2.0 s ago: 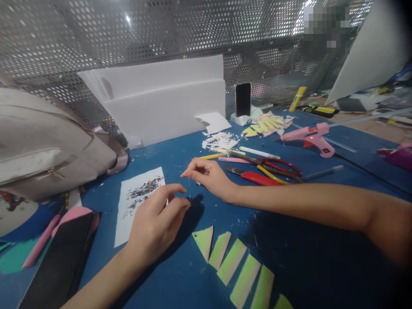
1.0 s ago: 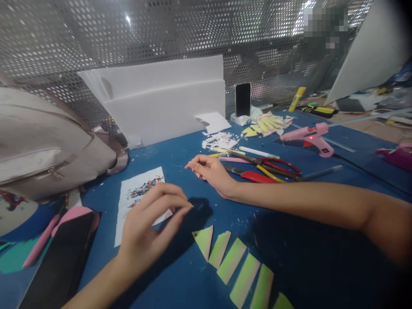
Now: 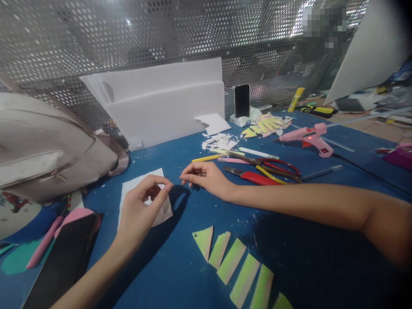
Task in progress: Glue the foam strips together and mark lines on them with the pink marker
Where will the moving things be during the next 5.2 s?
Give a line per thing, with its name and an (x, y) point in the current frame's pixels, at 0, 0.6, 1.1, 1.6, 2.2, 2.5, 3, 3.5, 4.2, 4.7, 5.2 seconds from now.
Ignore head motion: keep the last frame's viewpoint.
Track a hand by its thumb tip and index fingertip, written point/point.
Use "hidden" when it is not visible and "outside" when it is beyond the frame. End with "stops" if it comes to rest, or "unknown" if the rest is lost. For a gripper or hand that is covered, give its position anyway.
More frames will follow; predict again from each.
thin needle with clear thread: (178, 182) (187, 164) (178, 175) (175, 193) (180, 181) (183, 178) (180, 179) (182, 178) (177, 202) (176, 202) (178, 197)
left hand: (171, 186)/(171, 190) (181, 198)/(183, 199) (156, 175)/(156, 170) (171, 182)/(176, 178) (179, 194)/(187, 180) (176, 192)/(187, 179) (167, 186)/(166, 177) (174, 176)/(173, 167) (168, 208)/(168, 207) (165, 205)/(165, 204) (164, 205)/(164, 204)
right hand: (180, 178)/(182, 180) (189, 163)/(187, 161) (182, 176)/(181, 176) (178, 193)/(179, 196) (180, 182)/(179, 176) (183, 179)/(182, 177) (181, 179)/(183, 179) (181, 178)/(184, 179) (184, 200)/(185, 203) (189, 208)/(196, 210) (190, 203)/(198, 204)

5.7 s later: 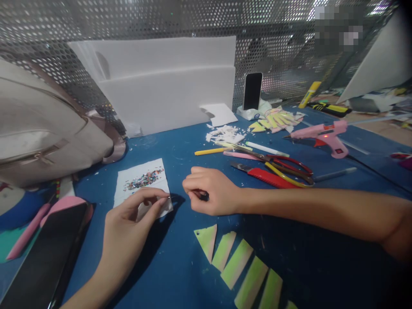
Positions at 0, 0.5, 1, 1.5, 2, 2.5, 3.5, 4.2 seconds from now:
thin needle with clear thread: (180, 190) (180, 189) (180, 189) (179, 193) (178, 197) (178, 205) (177, 195) (180, 188)
tiny bead: (169, 197) (169, 196) (170, 197) (170, 198) (170, 198) (177, 207) hidden hidden
left hand: (164, 199)/(163, 198) (165, 199)/(164, 198) (166, 200)/(165, 199) (167, 200)/(167, 201) (167, 201)/(166, 201) (172, 207)/(168, 207) (172, 205)/(168, 209) (172, 207)/(169, 210)
right hand: (192, 196)/(202, 198) (192, 196)/(202, 197) (192, 196)/(202, 198) (192, 199)/(201, 201) (191, 198)/(200, 202) (184, 206)/(188, 211) (186, 179)/(180, 187) (184, 174)/(184, 179)

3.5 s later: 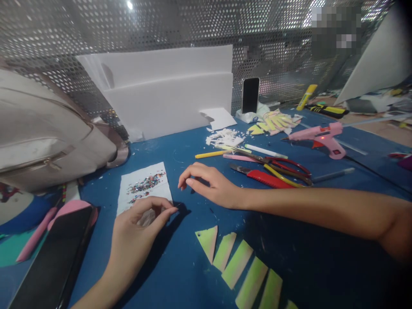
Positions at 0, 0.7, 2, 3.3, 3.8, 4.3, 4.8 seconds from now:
left hand: (174, 207)/(170, 211) (174, 209)/(171, 212) (140, 190)/(135, 188) (121, 199)/(117, 197) (125, 205)/(120, 204) (123, 195)/(115, 195) (126, 200)/(127, 201)
right hand: (187, 182)/(181, 189) (185, 177)/(185, 181) (183, 191)/(186, 193) stops

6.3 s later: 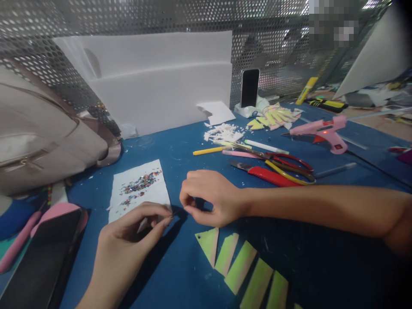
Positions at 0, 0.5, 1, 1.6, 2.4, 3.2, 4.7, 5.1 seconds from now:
thin needle with clear thread: (180, 208) (180, 206) (179, 207) (179, 213) (180, 208) (179, 211) (184, 188) (185, 184)
tiny bead: (172, 215) (171, 213) (171, 214) (172, 214) (171, 213) (171, 213) (191, 198) hidden
left hand: (168, 220)/(167, 218) (166, 216)/(166, 214) (167, 217)/(166, 215) (168, 218)/(170, 217) (166, 218)/(166, 216) (168, 218)/(169, 215) (178, 238)/(182, 248) (175, 234)/(178, 243)
right hand: (190, 206)/(191, 210) (189, 203)/(190, 209) (188, 205)/(190, 209) (186, 208)/(187, 212) (188, 204)/(190, 210) (187, 207)/(187, 210) (187, 185)/(185, 187) (190, 179)/(187, 179)

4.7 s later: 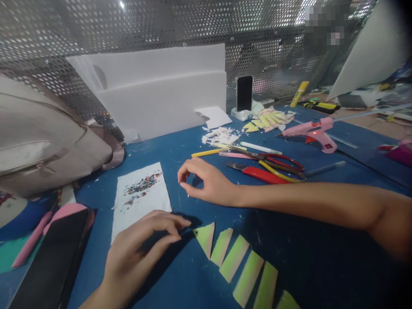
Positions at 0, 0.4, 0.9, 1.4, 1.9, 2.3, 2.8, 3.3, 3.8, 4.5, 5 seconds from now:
thin needle with clear thread: (182, 187) (183, 183) (177, 205) (174, 214) (176, 218) (177, 218) (180, 178) (177, 200) stops
left hand: (176, 231)/(179, 239) (174, 228)/(176, 235) (170, 217)/(169, 219) (169, 217)/(167, 221) (172, 218)/(169, 226) (173, 222)/(173, 227) (178, 235)/(189, 234) (174, 230)/(179, 225) (137, 197)/(136, 200) (138, 196)/(137, 199) (128, 194)/(129, 191)
right hand: (185, 184)/(183, 186) (188, 179)/(184, 179) (202, 187)/(181, 187) (180, 214)/(177, 217) (180, 227)/(179, 217) (178, 216)/(178, 215) (183, 173)/(184, 175) (178, 203)/(181, 201) stops

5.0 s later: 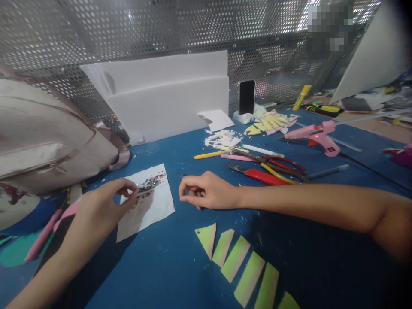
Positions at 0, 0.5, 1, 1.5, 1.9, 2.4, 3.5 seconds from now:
thin needle with clear thread: (180, 200) (180, 203) (179, 212) (179, 214) (181, 214) (179, 218) (179, 209)
tiny bead: hidden (170, 207) (174, 213) (175, 215) (178, 216) (179, 218) hidden
left hand: (134, 193)/(134, 191) (167, 208)/(165, 206) (171, 214)/(168, 210) (172, 216)/(170, 212) (173, 216)/(175, 213) (176, 218)/(174, 213) (172, 219)/(170, 218)
right hand: (182, 202)/(184, 201) (188, 202)/(190, 205) (186, 209)/(190, 212) (185, 210)/(189, 214) (185, 210)/(187, 214) (181, 218)/(182, 215) (181, 206)/(183, 206)

